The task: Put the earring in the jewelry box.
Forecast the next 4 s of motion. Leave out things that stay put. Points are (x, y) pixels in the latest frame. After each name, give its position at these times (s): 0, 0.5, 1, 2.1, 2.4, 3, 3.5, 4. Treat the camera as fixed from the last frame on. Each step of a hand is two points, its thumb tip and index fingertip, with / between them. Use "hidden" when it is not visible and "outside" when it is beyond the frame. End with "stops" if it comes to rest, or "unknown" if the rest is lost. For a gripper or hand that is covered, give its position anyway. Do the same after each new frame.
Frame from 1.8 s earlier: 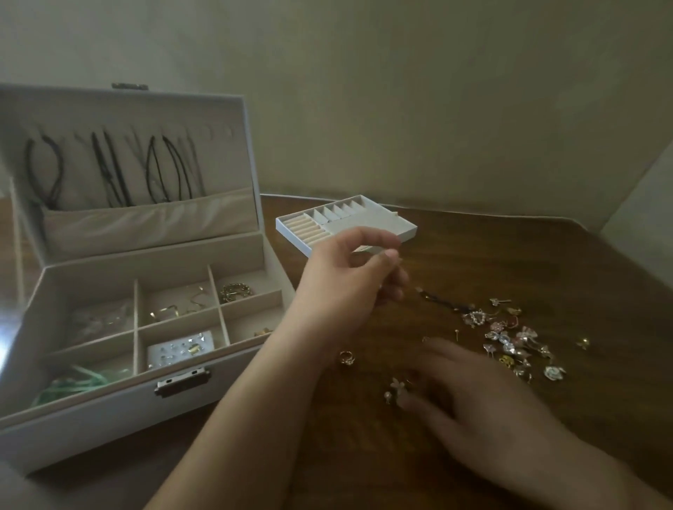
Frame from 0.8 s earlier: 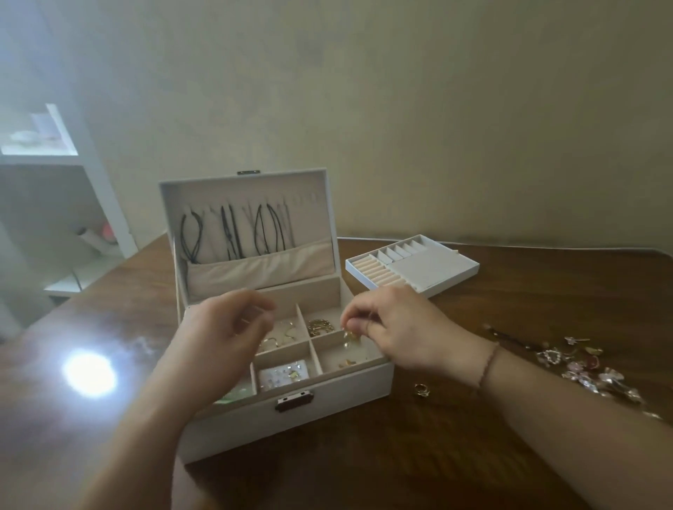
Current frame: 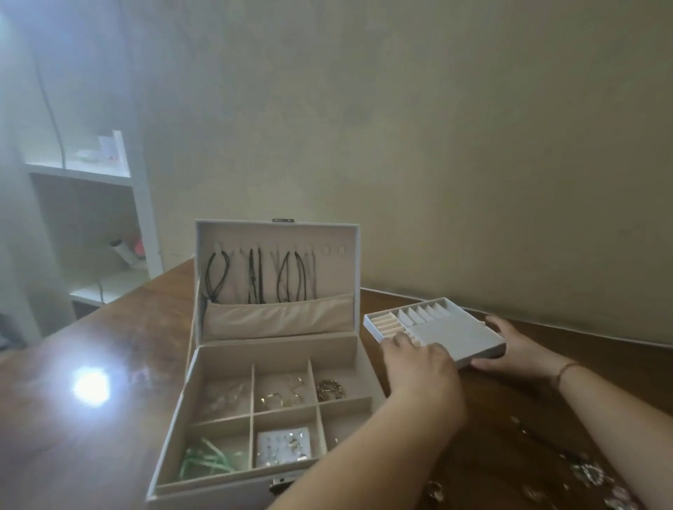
white jewelry tray insert: (434, 332) (457, 341) (431, 352) (278, 389) (281, 389) (273, 405) (290, 398) (290, 421)
gray tray cover flap: (457, 334) (477, 344) (453, 367) (309, 397) (312, 399) (307, 428) stops
left hand: (445, 387)/(427, 355) (421, 375)/(416, 352) (429, 409)/(407, 360) (251, 460)/(207, 427) (241, 472)/(211, 430) (233, 413)/(224, 395) (284, 375)/(267, 339) (300, 408)/(274, 368)
right hand: (469, 369)/(486, 322) (515, 361)/(514, 348) (504, 410)/(514, 408) (381, 434)/(364, 411) (385, 435)/(375, 422) (367, 412)/(366, 403) (319, 370)/(318, 352) (360, 399)/(339, 368)

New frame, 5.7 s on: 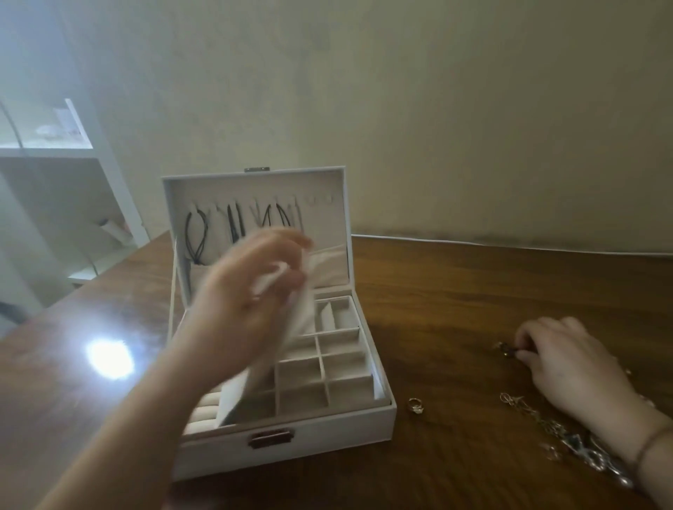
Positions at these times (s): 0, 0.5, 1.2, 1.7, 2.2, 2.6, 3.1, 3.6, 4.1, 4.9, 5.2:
gray tray cover flap: (271, 342) (209, 364) (137, 389) stops
dark beaded earring: (506, 350) (366, 315) (253, 358) stops
small gold hoop earring: (415, 406) (415, 406) (415, 406) (415, 406) (415, 406) (412, 405) (409, 404) (540, 384) (522, 400) (515, 395) (555, 431)
right hand: (510, 347)/(507, 344) (373, 334)/(374, 334) (405, 296)/(391, 293) (535, 363)/(536, 355) (453, 311)/(447, 306) (244, 341)/(244, 344) (404, 394)/(392, 375) (541, 387)/(535, 390) (663, 381)/(652, 373) (636, 471)/(646, 455) (565, 420)/(569, 420)

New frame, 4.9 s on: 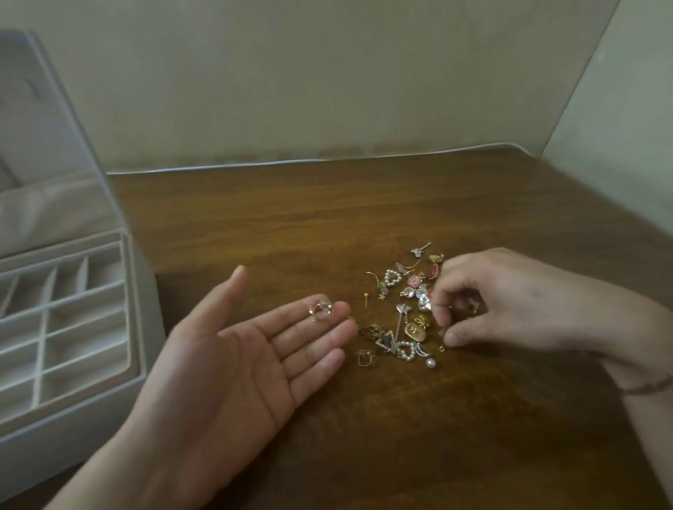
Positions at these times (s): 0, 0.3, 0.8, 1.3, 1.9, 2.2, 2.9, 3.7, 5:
small gold hoop earring: (321, 310) (355, 337) (172, 254) (20, 322) (27, 339) stops
gold square earring: (365, 359) (365, 359) (365, 359) hidden hidden hidden (334, 336) (301, 310) (313, 349)
left hand: (251, 264)/(333, 297) (330, 312)/(374, 330) (174, 253)/(172, 248) outside/(27, 311) outside (316, 353)/(312, 349) (353, 319)/(335, 337) (302, 343)/(305, 294) (320, 331)/(316, 325)
right hand: (437, 348)/(443, 331) (357, 323)/(361, 322) (357, 323)/(348, 315) (347, 356)/(339, 347) (332, 348)/(325, 334) (308, 464)/(315, 450) (435, 239)/(431, 222) (419, 313)/(377, 292) (398, 372)/(403, 370)

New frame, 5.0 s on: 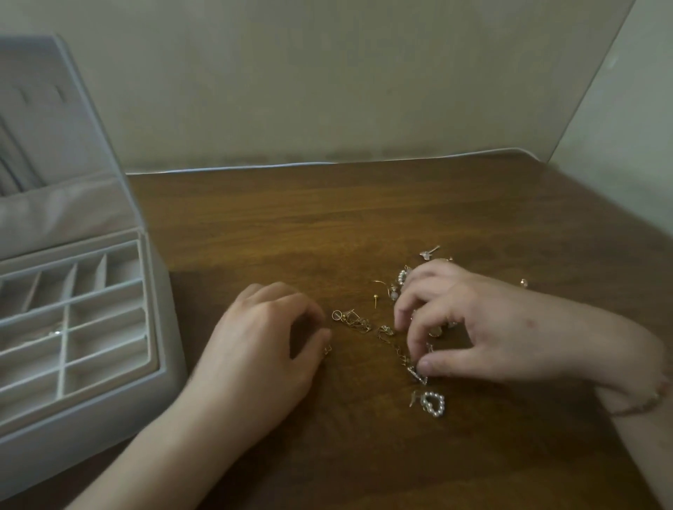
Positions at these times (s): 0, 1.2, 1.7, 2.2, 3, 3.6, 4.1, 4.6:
gold square earring: (326, 348) hidden (343, 329) (59, 265) (86, 292) (102, 309) stops
gold geometric earring: (349, 318) (372, 280) (326, 316) hidden hidden (69, 321) stops
gold chain earring: (386, 332) (386, 332) hidden hidden (385, 337) (386, 294) (336, 280) (307, 326)
left hand: (333, 330)/(329, 325) (319, 312)/(322, 319) (326, 305)/(348, 316) (109, 255)/(118, 252) (128, 286)/(111, 275) (339, 281)/(355, 266) (325, 256)/(341, 303) (329, 287)/(326, 324)
right hand: (410, 372)/(415, 370) (388, 270)/(387, 282) (342, 305)/(341, 312) (364, 289)/(351, 268) (384, 340)/(390, 338) (383, 293)/(386, 297) (354, 284)/(351, 285) (350, 319)/(361, 323)

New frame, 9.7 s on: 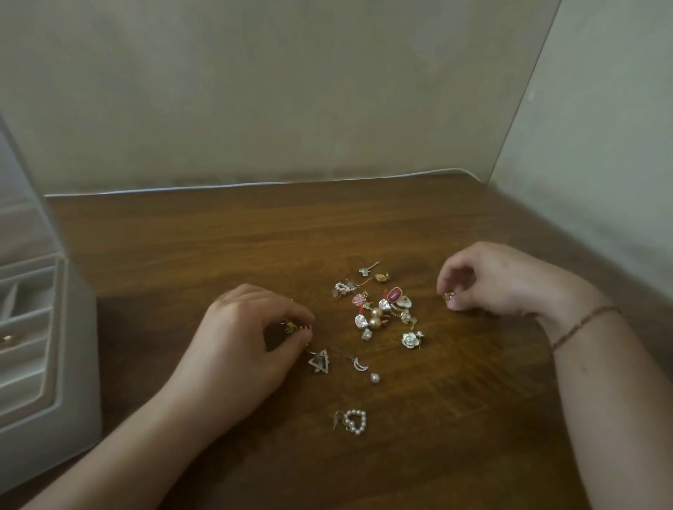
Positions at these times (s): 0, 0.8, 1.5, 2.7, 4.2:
gold hook earring with pale stones: (294, 327) (287, 312) (285, 304) outside hidden
left hand: (311, 335)/(319, 317) (268, 316)/(275, 309) (262, 294)/(263, 297) outside outside
right hand: (441, 305)/(437, 297) (413, 286)/(404, 283) (359, 270)/(352, 270) (268, 283)/(240, 283) outside

